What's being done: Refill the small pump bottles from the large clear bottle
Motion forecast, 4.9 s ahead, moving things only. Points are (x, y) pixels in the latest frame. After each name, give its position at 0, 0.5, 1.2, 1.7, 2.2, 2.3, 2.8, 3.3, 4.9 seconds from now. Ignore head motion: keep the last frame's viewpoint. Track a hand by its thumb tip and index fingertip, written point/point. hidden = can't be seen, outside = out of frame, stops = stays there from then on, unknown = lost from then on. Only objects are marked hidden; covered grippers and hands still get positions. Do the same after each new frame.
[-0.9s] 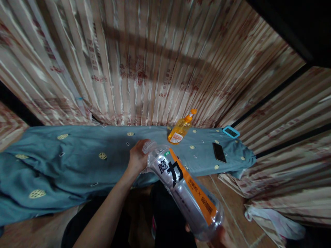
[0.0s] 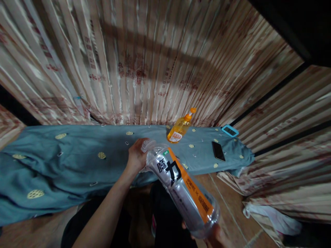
large clear bottle with orange and silver label: hidden (179, 185) (175, 179) (177, 178) (180, 180) (180, 179) (182, 178) (184, 179) (185, 182)

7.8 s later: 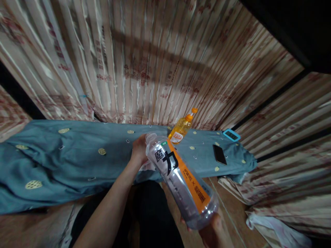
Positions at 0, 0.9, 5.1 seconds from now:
right hand: (214, 213)/(196, 196) (213, 196)/(191, 195) (208, 226)/(190, 191)

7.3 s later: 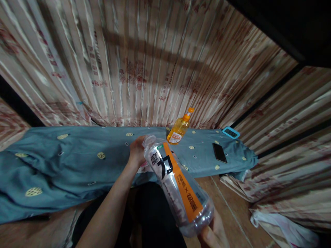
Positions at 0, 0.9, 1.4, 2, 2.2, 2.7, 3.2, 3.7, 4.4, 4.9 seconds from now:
right hand: (201, 224)/(189, 191) (201, 222)/(189, 191) (203, 223)/(189, 192) (203, 223)/(190, 190) (203, 222)/(189, 191) (202, 221)/(189, 189) (204, 220)/(190, 188) (202, 214)/(190, 185) stops

